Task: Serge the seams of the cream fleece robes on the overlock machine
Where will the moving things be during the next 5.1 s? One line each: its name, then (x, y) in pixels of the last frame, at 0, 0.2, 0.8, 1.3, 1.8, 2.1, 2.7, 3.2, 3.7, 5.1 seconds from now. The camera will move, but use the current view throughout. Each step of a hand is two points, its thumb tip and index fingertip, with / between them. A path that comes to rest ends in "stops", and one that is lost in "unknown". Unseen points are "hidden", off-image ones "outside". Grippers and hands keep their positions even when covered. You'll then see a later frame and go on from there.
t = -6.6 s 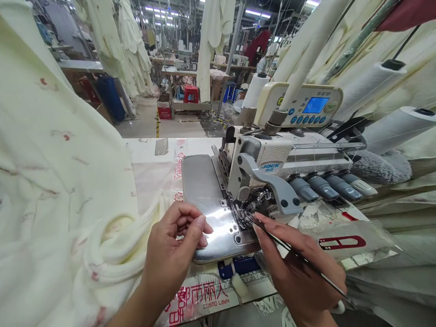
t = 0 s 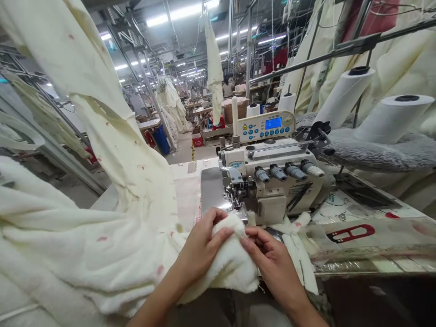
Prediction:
red thread snips: (351, 234) (351, 234) (351, 234) (351, 234) (351, 234) (351, 234) (351, 234) (351, 234) (351, 234) (312, 216)
cream fleece robe: (102, 254) (112, 242) (132, 237) (136, 239) (139, 237) (141, 237) (131, 242) (129, 233) (137, 230) (84, 254)
left hand: (230, 225)/(228, 222) (231, 215)/(229, 213) (229, 207)/(229, 213) (229, 208)/(230, 214) (229, 207)/(230, 213) (228, 204)/(228, 209) (225, 201)/(225, 203) (221, 194)/(220, 196) (222, 184)/(221, 185) (198, 197)/(196, 188)
right hand: (242, 237)/(239, 233) (245, 232)/(240, 215) (243, 223)/(240, 214) (245, 223)/(245, 221) (246, 223)/(246, 225) (244, 217)/(245, 220) (256, 243)/(246, 239) (258, 228)/(250, 226) (251, 214)/(246, 214) (301, 228)/(293, 216)

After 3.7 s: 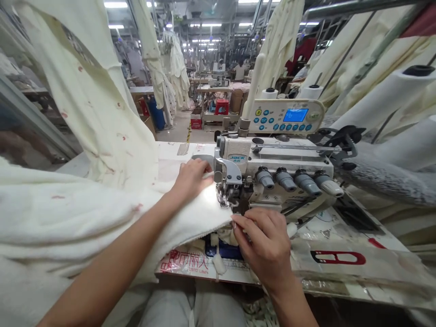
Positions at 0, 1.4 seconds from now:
red thread snips: (338, 258) (318, 244)
cream fleece robe: (85, 218) outside
left hand: (212, 176)/(211, 177) (180, 187)/(180, 174)
right hand: (238, 220)/(233, 219) (302, 258)/(289, 235)

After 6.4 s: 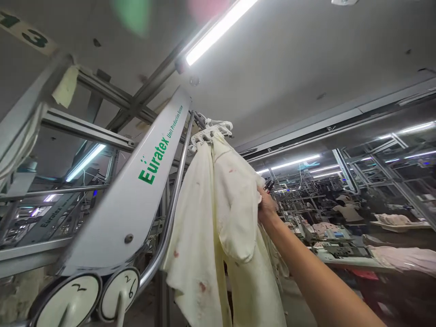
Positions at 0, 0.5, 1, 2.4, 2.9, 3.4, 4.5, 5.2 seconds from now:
cream fleece robe: (218, 227) (235, 244) (266, 276) hidden hidden hidden hidden hidden

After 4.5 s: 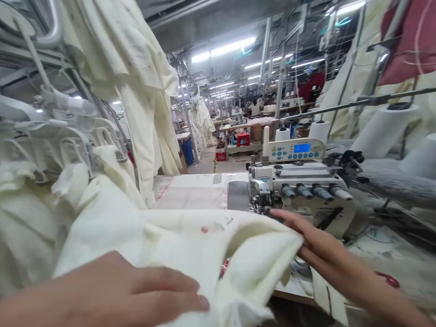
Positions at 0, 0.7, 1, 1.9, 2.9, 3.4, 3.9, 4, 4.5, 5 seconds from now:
cream fleece robe: (177, 254) (193, 243) (200, 238) (184, 214) (180, 221) (184, 223) (182, 225) (180, 224) (184, 221) (185, 216)

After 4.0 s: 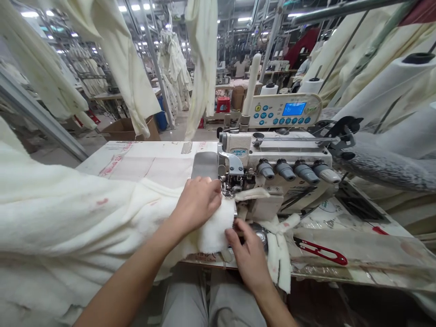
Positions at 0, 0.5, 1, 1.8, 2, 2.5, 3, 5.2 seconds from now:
cream fleece robe: (102, 223) (107, 220) (108, 212) (94, 224) (98, 223) (108, 212) (91, 210) (88, 213)
left hand: (217, 195)/(218, 199) (218, 194)/(217, 197) (217, 186)/(217, 191) (231, 242)/(242, 237) (222, 204)/(222, 201) (214, 176)/(212, 174) (211, 155)/(209, 152) (274, 246)/(272, 242)
right hand: (229, 230)/(229, 231) (236, 229)/(235, 217) (236, 219)/(228, 204) (246, 239)/(237, 226) (245, 236)/(236, 233) (241, 216)/(235, 213) (243, 227)/(238, 216) (265, 222)/(254, 224)

